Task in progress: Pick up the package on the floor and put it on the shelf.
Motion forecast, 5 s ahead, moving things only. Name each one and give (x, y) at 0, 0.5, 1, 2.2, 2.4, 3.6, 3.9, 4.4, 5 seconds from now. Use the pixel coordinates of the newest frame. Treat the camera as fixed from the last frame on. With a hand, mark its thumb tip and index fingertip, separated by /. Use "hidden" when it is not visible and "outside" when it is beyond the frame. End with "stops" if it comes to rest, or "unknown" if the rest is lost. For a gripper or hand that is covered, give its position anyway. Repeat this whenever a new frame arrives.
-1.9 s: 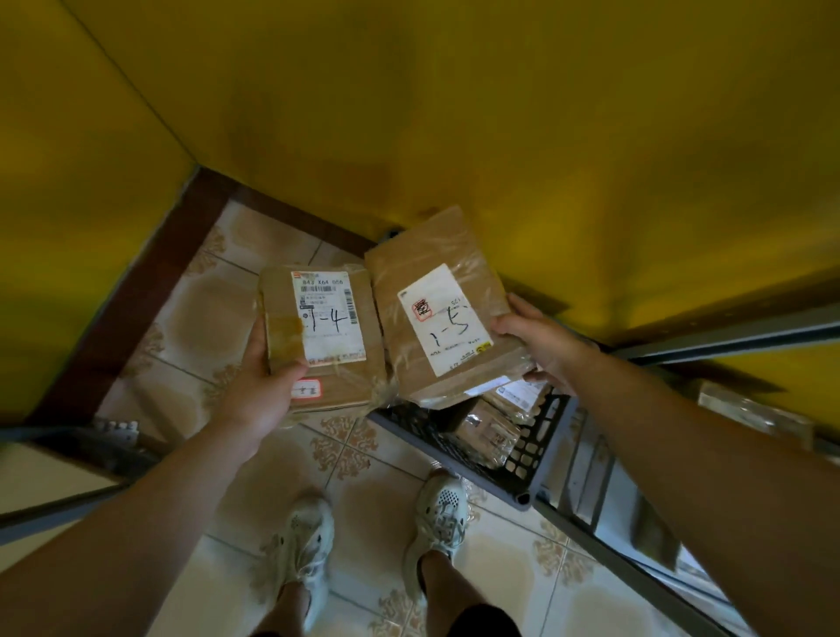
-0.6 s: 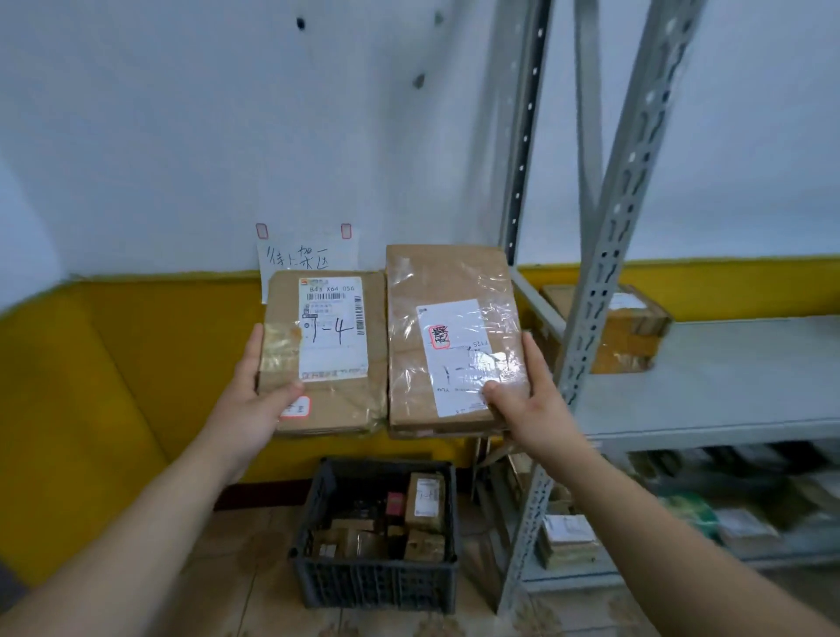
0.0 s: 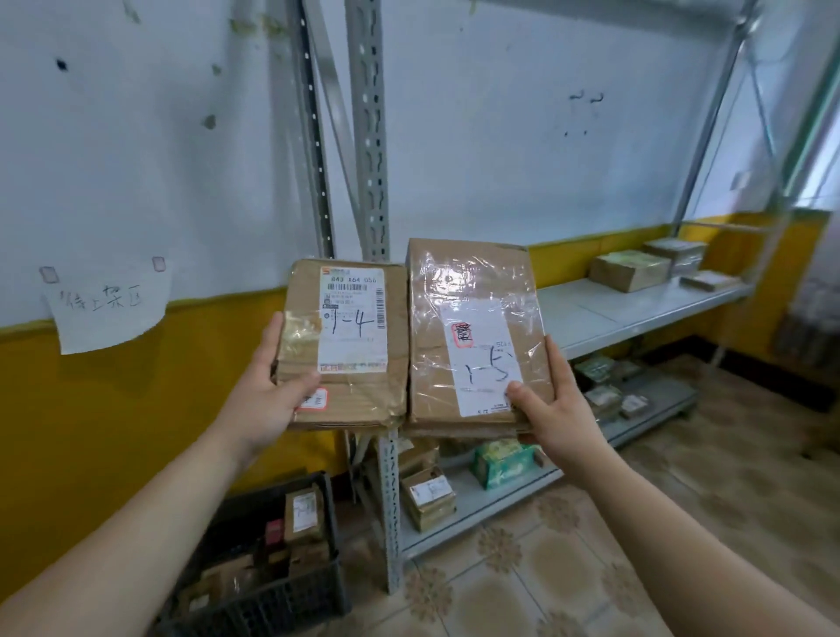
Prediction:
small tape-wrapped box labeled 1-4: (344, 344) (620, 341) (590, 314) (509, 320) (508, 320) (501, 309) (496, 304) stops
large brown box labeled 1-5: (475, 336) (780, 347) (694, 305) (568, 278) (562, 273) (570, 248) stops
left hand: (317, 372)/(277, 308) (590, 356)/(580, 299) (574, 323)/(555, 289) (502, 321)/(489, 309) (519, 310)/(499, 308) (515, 313)/(494, 300) (513, 311)/(499, 296) (502, 313)/(484, 298) (487, 291)/(471, 280)
right hand: (507, 382)/(547, 328) (789, 384)/(833, 342) (711, 331)/(730, 308) (567, 299)/(565, 291) (540, 296)/(537, 288) (536, 284)/(531, 278) (548, 284)/(546, 280) (535, 282)/(533, 277) (532, 283)/(529, 277)

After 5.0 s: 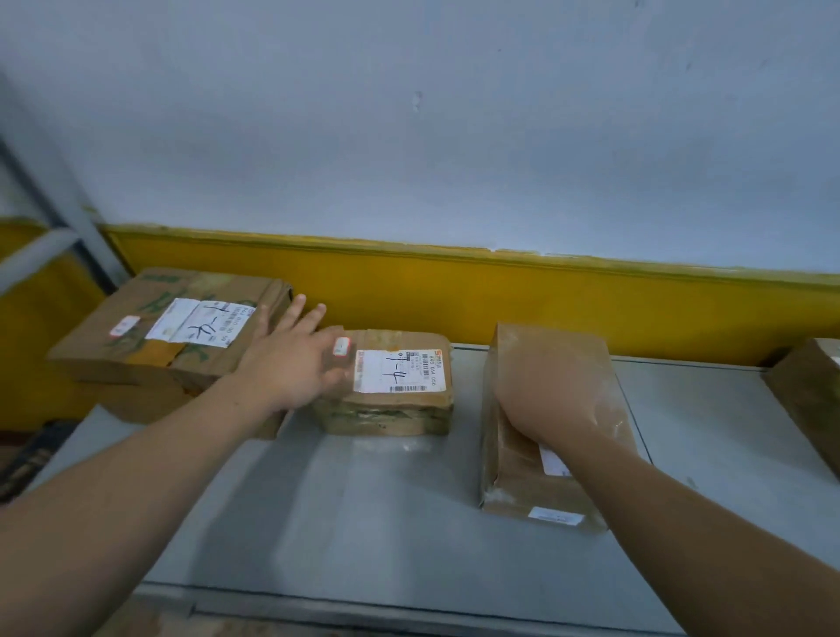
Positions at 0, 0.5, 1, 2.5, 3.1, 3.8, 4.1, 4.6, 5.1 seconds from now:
large brown box labeled 1-5: (554, 423) (554, 423) (554, 423) outside outside outside outside outside outside
left hand: (349, 365)/(343, 319) (264, 354)/(254, 308) (392, 408)/(386, 353) (676, 484)/(654, 414) outside outside outside outside outside
right hand: (500, 376)/(526, 347) (487, 377)/(516, 341) (484, 378)/(511, 339) (767, 456)/(837, 438) outside outside outside outside outside

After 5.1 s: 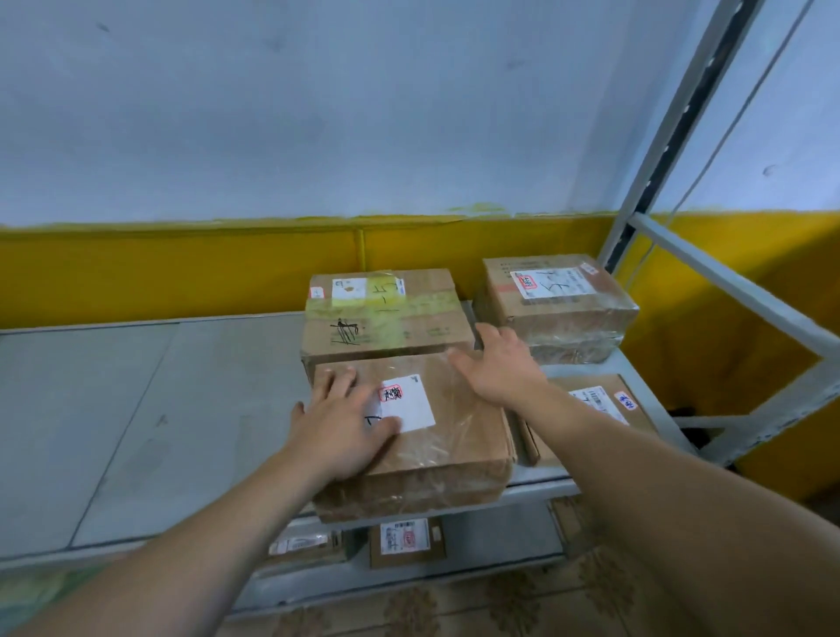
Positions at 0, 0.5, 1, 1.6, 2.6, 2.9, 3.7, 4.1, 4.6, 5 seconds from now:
large brown box labeled 1-5: (412, 431) (421, 428) (416, 429) (409, 421) (422, 408) (417, 409) (421, 405) (412, 410) (386, 422) (254, 437)
left hand: (399, 413)/(379, 374) (402, 412)/(372, 363) (401, 412)/(371, 363) (478, 404)/(437, 352) (443, 385)/(398, 346) (424, 397)/(380, 359) (425, 397)/(376, 358) (418, 400)/(374, 358) (379, 410)/(333, 368) (236, 423)/(194, 389)
right hand: (450, 346)/(476, 323) (394, 350)/(402, 311) (398, 338)/(403, 303) (510, 376)/(514, 346) (521, 376)/(528, 348) (450, 340)/(455, 312) (417, 333)/(423, 313) (438, 341)/(445, 318) (410, 376)/(423, 339) (282, 394)/(302, 351)

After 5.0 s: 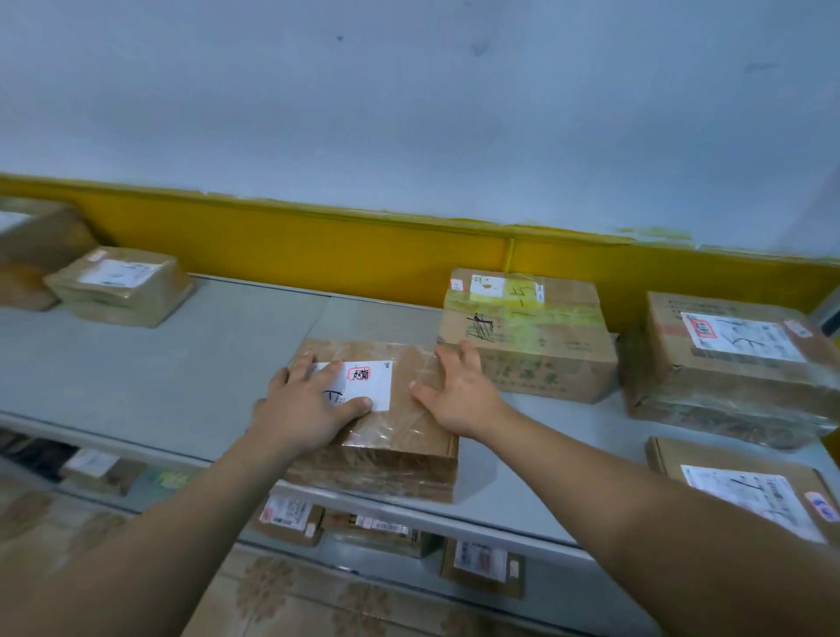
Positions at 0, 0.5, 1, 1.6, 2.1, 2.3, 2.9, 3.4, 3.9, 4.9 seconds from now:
large brown box labeled 1-5: (378, 414) (315, 373) (329, 325) (356, 285) (356, 284) (356, 285) (358, 286) (359, 285) (361, 289) hidden
box with yellow-green tape: (528, 331) (528, 331) (528, 331) (514, 322) (534, 327) (545, 328) (524, 320) (533, 323) (539, 325) hidden
left hand: (367, 397)/(337, 355) (334, 383)/(328, 340) (346, 323)/(339, 297) (378, 282)/(369, 264) (374, 281)/(365, 264) (378, 283)/(369, 264) (374, 283)/(365, 265) (378, 279)/(369, 262) (277, 330)/(265, 303) outside
right hand: (411, 382)/(434, 345) (440, 327)/(468, 313) (440, 324)/(467, 305) (442, 327)/(468, 304) (455, 327)/(484, 307) (464, 327)/(491, 308) (446, 326)/(471, 307) (456, 326)/(480, 307) (422, 306)/(454, 288) outside

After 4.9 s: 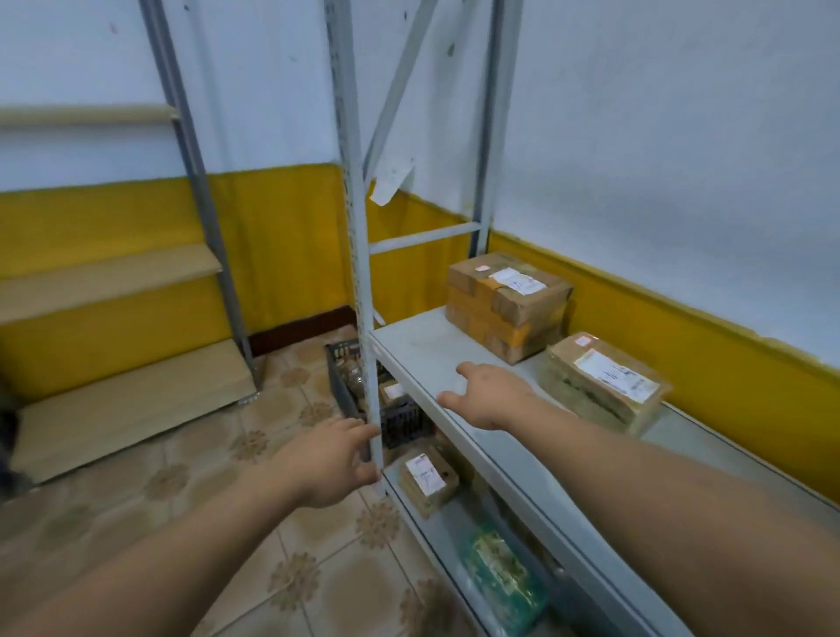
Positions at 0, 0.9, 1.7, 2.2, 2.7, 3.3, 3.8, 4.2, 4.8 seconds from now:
flat brown mailer box labeled 1-4: hidden hidden hidden hidden (365, 357) (366, 378) (369, 366) (367, 360) (365, 314)
creased plastic-wrapped box labeled 1-5: hidden (396, 392) (396, 392) (396, 392) (396, 392) (396, 391) (390, 388) (381, 383) (385, 337)
left hand: (385, 466)/(383, 418) (238, 316)/(243, 301) (306, 288)/(318, 287) (339, 304)/(346, 308) (365, 357)/(368, 356) (366, 372)/(363, 373) (365, 362)/(373, 360) (362, 357)/(371, 354) (349, 314)/(363, 309)
right hand: (435, 390)/(458, 364) (276, 285)/(291, 282) (348, 291)/(361, 300) (365, 315)/(379, 327) (385, 376)/(401, 381) (384, 386)/(412, 388) (387, 385)/(414, 390) (377, 382)/(393, 386) (386, 334)/(397, 341)

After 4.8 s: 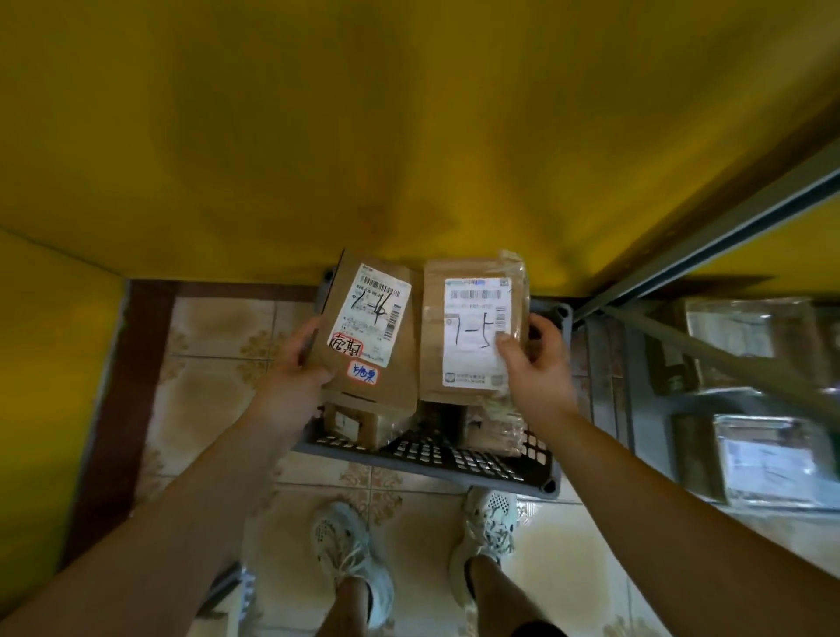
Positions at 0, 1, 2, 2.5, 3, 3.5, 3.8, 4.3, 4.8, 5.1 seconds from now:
flat brown mailer box labeled 1-4: (367, 334) hidden hidden hidden hidden hidden hidden hidden outside outside

